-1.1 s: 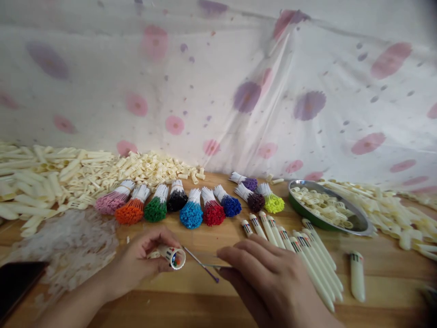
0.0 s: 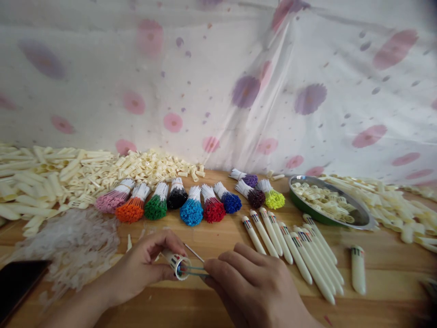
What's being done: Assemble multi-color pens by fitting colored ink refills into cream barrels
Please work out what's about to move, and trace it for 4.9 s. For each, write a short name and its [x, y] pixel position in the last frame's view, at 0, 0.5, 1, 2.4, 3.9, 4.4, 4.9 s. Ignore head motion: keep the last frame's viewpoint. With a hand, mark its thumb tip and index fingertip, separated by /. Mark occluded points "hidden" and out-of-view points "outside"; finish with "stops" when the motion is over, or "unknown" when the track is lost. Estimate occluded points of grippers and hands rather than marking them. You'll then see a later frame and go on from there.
cream pen barrel with slots: [175, 261] [176, 265] [176, 264] [178, 265] [177, 265] [181, 272] [182, 277]
teal tweezers: [200, 272] [197, 276] [202, 270] [215, 269] [213, 265] [212, 269] [213, 273]
left hand: [182, 272]/[180, 256] [183, 277]/[182, 262] [183, 278]/[181, 260] [181, 275]/[190, 260] [183, 280]/[188, 263] [189, 284]/[200, 273] [180, 293]/[194, 277]
right hand: [214, 270]/[204, 274] [218, 275]/[203, 277] [221, 270]/[208, 272] [232, 275]/[222, 278] [228, 269]/[222, 276] [231, 281]/[217, 270] [229, 280]/[221, 279]

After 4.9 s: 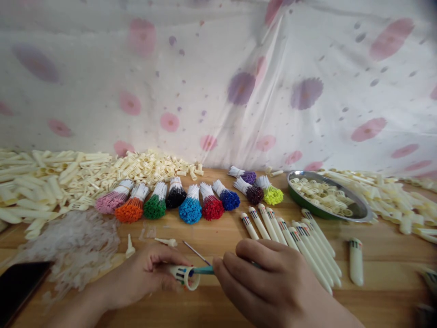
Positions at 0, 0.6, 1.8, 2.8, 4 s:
cream pen barrel with slots: [181, 274] [179, 265] [171, 243] [184, 250] [184, 250]
teal tweezers: [208, 270] [211, 265] [228, 230] [225, 245] [225, 245]
left hand: [180, 289]/[193, 274] [183, 277]/[190, 261] [179, 247]/[171, 245] [188, 255]/[189, 258] [189, 253]/[188, 256]
right hand: [224, 275]/[217, 275] [225, 267]/[222, 278] [227, 232]/[228, 234] [268, 183]/[269, 186] [240, 177]/[243, 171]

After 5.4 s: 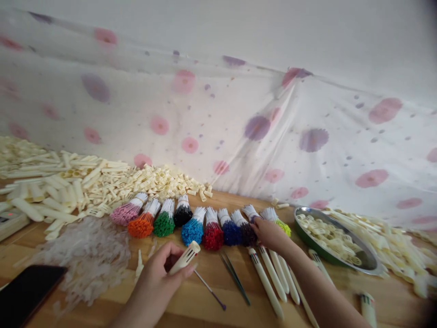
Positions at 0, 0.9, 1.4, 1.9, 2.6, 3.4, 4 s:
cream pen barrel with slots: [184, 260] [189, 266] [188, 267] [188, 266] [188, 256] [195, 267] [198, 272]
purple-tipped ink refill: hidden hidden hidden hidden [233, 260] [228, 268] [222, 274]
left hand: [195, 262]/[188, 263] [195, 270]/[189, 272] [195, 271]/[188, 272] [195, 270]/[189, 272] [185, 257]/[194, 248] [191, 269]/[203, 258] [194, 275]/[207, 263]

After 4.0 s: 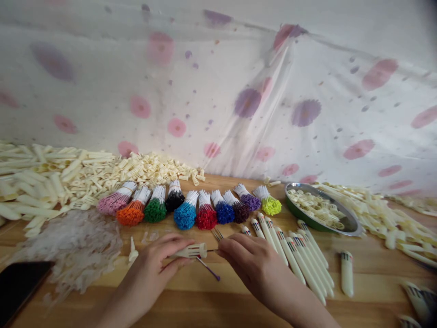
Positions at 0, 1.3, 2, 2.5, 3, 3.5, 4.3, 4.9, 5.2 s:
cream pen barrel with slots: [189, 251] [190, 252] [189, 273] [187, 269] [179, 260] [182, 260] [188, 263] [195, 272] [192, 269]
teal tweezers: [220, 239] [227, 246] [219, 262] [218, 264] [210, 284] [210, 285] [215, 283] [228, 283] [235, 293]
left hand: [186, 255]/[198, 242] [183, 257]/[199, 242] [188, 271]/[203, 273] [188, 271]/[199, 265] [184, 258]/[180, 258] [186, 253]/[181, 258] [190, 263]/[192, 254] [192, 278]/[205, 260] [190, 275]/[201, 259]
right hand: [223, 252]/[220, 256] [236, 250]/[229, 243] [243, 272]/[223, 260] [233, 268]/[223, 265] [221, 287]/[218, 293] [218, 283]/[218, 299] [223, 279]/[228, 298] [231, 277]/[241, 296] [229, 287]/[240, 299]

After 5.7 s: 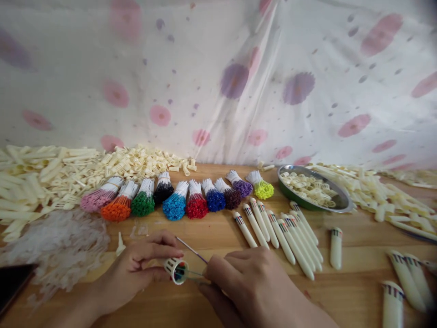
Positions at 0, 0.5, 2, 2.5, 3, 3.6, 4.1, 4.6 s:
cream pen barrel with slots: [173, 267] [175, 265] [178, 271] [176, 258] [170, 244] [162, 234] [164, 234] [165, 237]
teal tweezers: [200, 277] [204, 277] [202, 267] [198, 260] [215, 225] [220, 240] stops
left hand: [174, 270]/[183, 255] [179, 268]/[186, 253] [179, 277]/[194, 263] [175, 262]/[187, 247] [170, 247]/[175, 237] [169, 236]/[170, 225] [168, 237]/[172, 227] [168, 238]/[174, 230]
right hand: [207, 275]/[215, 294] [212, 276]/[215, 289] [216, 267]/[214, 278] [217, 258]/[210, 270] [222, 226]/[223, 229] [224, 216]/[229, 219] [243, 184]/[247, 180] unknown

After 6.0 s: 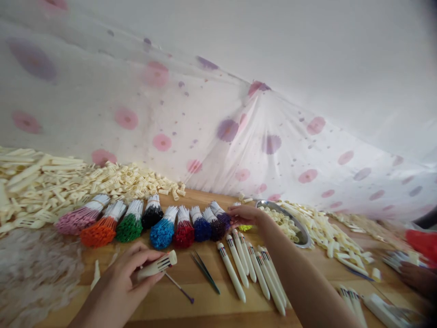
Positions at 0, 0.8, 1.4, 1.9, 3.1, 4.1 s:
cream pen barrel with slots: [157, 266] [157, 266] [157, 267] [157, 264] [163, 277] [164, 276]
teal tweezers: [206, 272] [206, 272] [206, 272] [206, 272] [206, 272] [202, 261]
purple-tipped ink refill: hidden hidden hidden [213, 253] [194, 269] [187, 274]
left hand: [160, 267]/[167, 258] [160, 269]/[166, 258] [161, 268]/[166, 258] [156, 265]/[166, 256] [159, 277]/[176, 264] [160, 278]/[177, 265]

